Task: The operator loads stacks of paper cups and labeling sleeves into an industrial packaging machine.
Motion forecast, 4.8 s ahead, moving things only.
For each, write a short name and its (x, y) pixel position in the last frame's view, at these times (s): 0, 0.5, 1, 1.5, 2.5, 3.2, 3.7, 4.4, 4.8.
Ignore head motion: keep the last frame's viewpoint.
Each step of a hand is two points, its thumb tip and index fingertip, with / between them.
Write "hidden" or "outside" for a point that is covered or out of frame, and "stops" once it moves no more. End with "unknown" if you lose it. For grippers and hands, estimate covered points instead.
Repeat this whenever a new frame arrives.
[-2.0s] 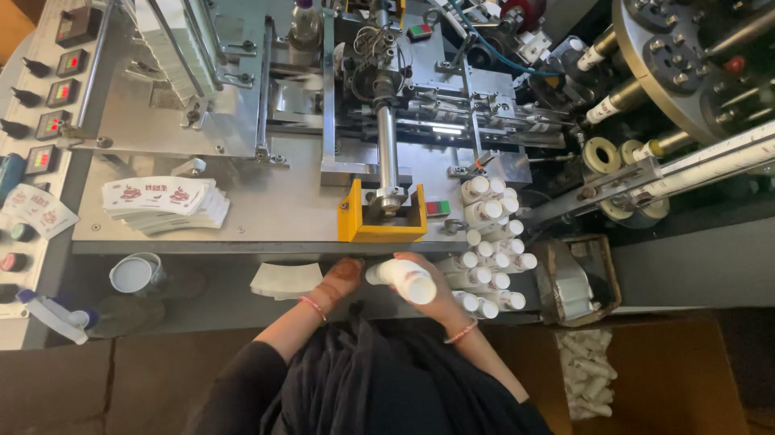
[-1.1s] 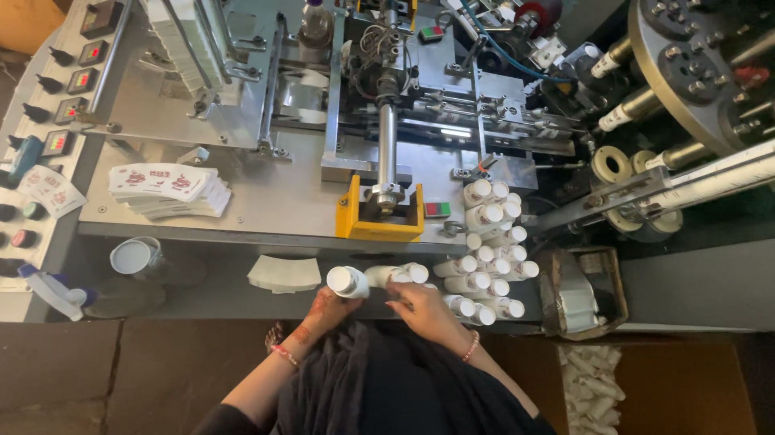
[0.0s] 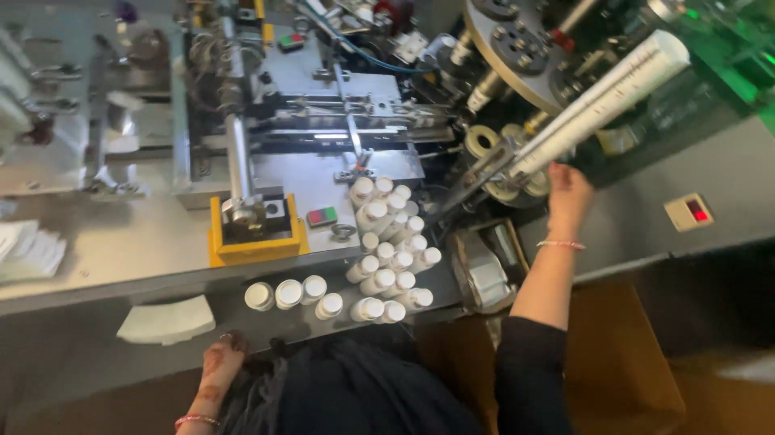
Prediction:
long stack of white paper cups: (602, 103) (589, 85) (469, 197) outside (222, 397) outside outside stops
fanned stack of printed cup sleeves: (27, 251) (27, 251) (27, 251) (27, 251) (27, 251) (27, 251) (27, 251) (126, 338) (115, 352)
left hand: (244, 338)/(239, 334) (258, 379)/(255, 378) (235, 361)/(248, 357) (163, 373)/(214, 359) (276, 374)/(279, 371) (234, 388)/(232, 392) (57, 342)/(49, 332) (101, 364)/(96, 323) (75, 384)/(101, 319)
right hand: (555, 164)/(554, 166) (554, 104)/(599, 105) (560, 109)/(575, 93) (359, 400)/(344, 372) (269, 394)/(253, 363) (281, 405)/(271, 377) (323, 389)/(336, 375) (106, 368)/(117, 306) (98, 387)/(105, 331)

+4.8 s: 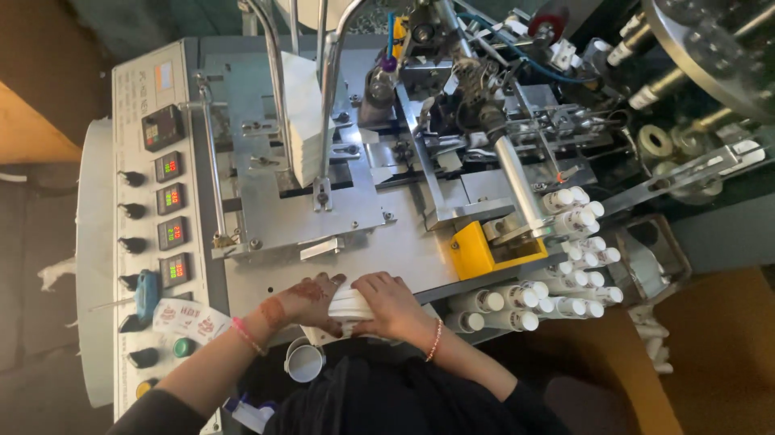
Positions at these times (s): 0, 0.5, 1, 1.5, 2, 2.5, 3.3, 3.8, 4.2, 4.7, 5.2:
fanned stack of printed cup sleeves: (350, 303) (368, 290) (368, 290) (384, 291) (422, 263) (403, 306) outside (269, 24) (263, 27) (280, 120) (280, 120)
left hand: (340, 328)/(343, 275) (354, 309)/(357, 270) (375, 312)/(370, 274) (354, 300)/(364, 266) (400, 280)/(411, 254) (408, 332)/(418, 281) (273, 292)/(267, 291) (284, 281)/(275, 281) (310, 277)/(299, 283) (322, 215)/(319, 215) (293, 180)/(287, 176)
right hand: (357, 331)/(356, 285) (370, 302)/(368, 265) (373, 331)/(389, 249) (383, 337)/(404, 254) (425, 304)/(434, 267) (412, 335)/(407, 331) outside (313, 40)/(286, 21) (297, 42)/(285, 37) (364, 221)/(358, 217) (420, 319)/(420, 317)

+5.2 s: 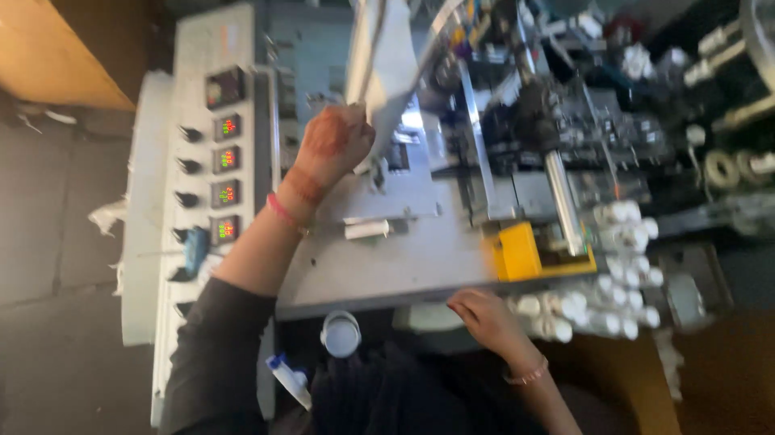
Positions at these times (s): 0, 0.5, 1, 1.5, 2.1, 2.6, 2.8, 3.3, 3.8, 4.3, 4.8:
thick stack of white-backed cup sleeves: (424, 317) (424, 317) (477, 289) (479, 296) (483, 305) (447, 359) (415, 426) outside outside outside outside
clear spray bottle with white and blue trigger: (292, 382) (292, 382) (292, 382) (292, 382) (292, 382) (292, 382) (292, 382) (292, 382) (292, 382) outside outside
single printed cup sleeve: hidden hidden hidden (442, 278) (449, 290) (425, 309) stops
left hand: (369, 125)/(363, 120) (445, 300)/(430, 298) (444, 299)/(437, 296) (451, 289)/(434, 290) (452, 293)/(446, 292) (453, 364)/(450, 318) (429, 377)/(417, 312) outside outside outside/(306, 397) outside
right hand: (453, 303)/(452, 302) (478, 325)/(478, 325) (468, 285)/(469, 295) (477, 298)/(472, 302) (474, 313)/(478, 301) (456, 333)/(451, 307) (456, 353)/(434, 321) (359, 415)/(326, 383) (328, 404)/(288, 385) (328, 409)/(304, 387) outside

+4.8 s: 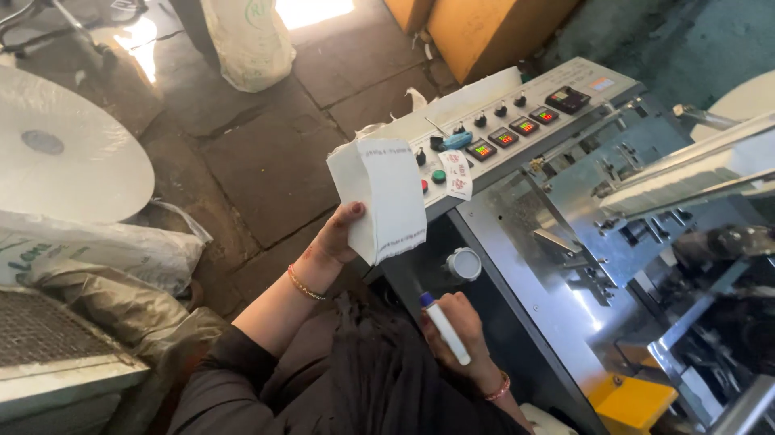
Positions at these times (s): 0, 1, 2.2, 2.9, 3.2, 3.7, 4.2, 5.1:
thick stack of white-backed cup sleeves: (379, 199) (409, 267) (374, 219) (560, 329) outside (545, 408) (543, 392) (556, 425)
clear spray bottle with white and blue trigger: (448, 332) (490, 337) (417, 266) (428, 253) stops
single printed cup sleeve: (463, 362) (463, 362) hidden hidden (458, 384) (466, 375) (525, 391) (525, 391)
left hand: (358, 207)/(393, 189) (395, 280)/(430, 249) (362, 228)/(388, 200) (592, 329)/(589, 355) outside/(666, 430) (553, 412)/outside (530, 388)/(572, 417) (516, 369)/(505, 369)
right hand: (426, 318)/(429, 314) (461, 322)/(464, 314) (422, 283)/(429, 262) (518, 359)/(599, 373) (462, 401)/(471, 401) (458, 394)/(463, 394) outside (524, 393)/(546, 395)

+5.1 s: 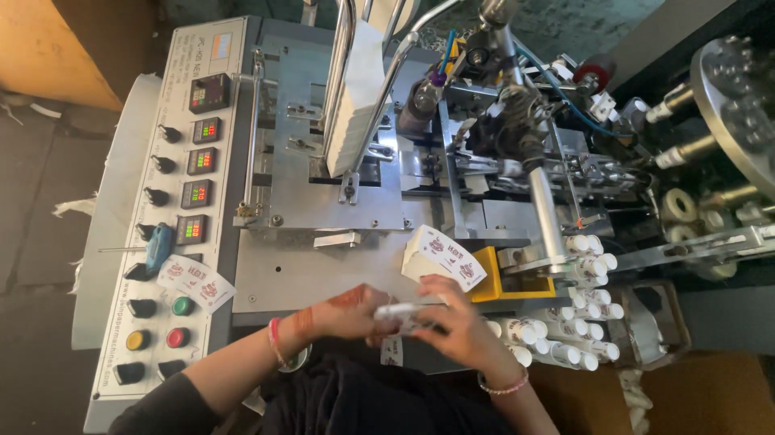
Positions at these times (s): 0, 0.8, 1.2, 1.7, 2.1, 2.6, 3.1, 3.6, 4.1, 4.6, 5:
thin bundle of printed cup sleeves: (403, 314) (386, 323) (390, 317) (409, 288) (349, 287) stops
thin bundle of printed cup sleeves: hidden hidden hidden hidden (540, 263) (498, 356) (461, 348) (388, 318) (350, 290) (355, 278) (355, 278)
thin bundle of printed cup sleeves: hidden hidden hidden hidden hidden hidden hidden hidden hidden (421, 251) (354, 284)
left hand: (397, 325)/(399, 327) (389, 339)/(375, 317) (383, 329)/(380, 309) (382, 283)/(379, 274) (368, 267)/(363, 260) (395, 326)/(397, 313) (387, 337)/(394, 311) (376, 337)/(371, 320) (374, 324)/(356, 298) (365, 309)/(350, 287) (404, 336)/(396, 338)
right hand: (416, 335)/(422, 315) (392, 324)/(398, 304) (391, 295)/(402, 304) (423, 277)/(429, 265) (479, 277)/(495, 265) (421, 342)/(431, 314) (418, 329)/(415, 321) (378, 304)/(395, 314) (381, 297)/(384, 281) (454, 284)/(464, 270) (409, 346)/(410, 327)

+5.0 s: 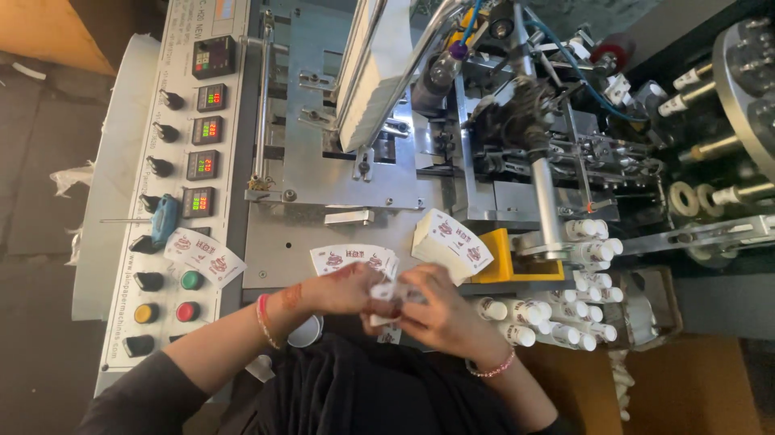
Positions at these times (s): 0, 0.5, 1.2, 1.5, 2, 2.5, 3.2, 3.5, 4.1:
thin bundle of printed cup sleeves: (392, 298) (399, 325) (446, 323) (410, 287) (373, 292) (373, 292) (373, 292) (373, 292) hidden
thin bundle of printed cup sleeves: hidden hidden hidden hidden (465, 234) (394, 294) (386, 301) (376, 290) (362, 253)
left hand: (398, 308)/(388, 309) (387, 346)/(360, 333) (374, 282)/(376, 266) (378, 265)/(368, 241) (375, 259)/(366, 234) (385, 309)/(382, 304) (379, 318)/(364, 294) (372, 302)/(371, 284) (363, 272)/(355, 239)
right hand: (402, 319)/(405, 301) (402, 326)/(399, 319) (406, 282)/(394, 255) (382, 257)/(381, 236) (458, 252)/(471, 240) (404, 316)/(407, 296) (391, 308)/(387, 280) (372, 270)/(390, 277) (371, 254)/(375, 235)

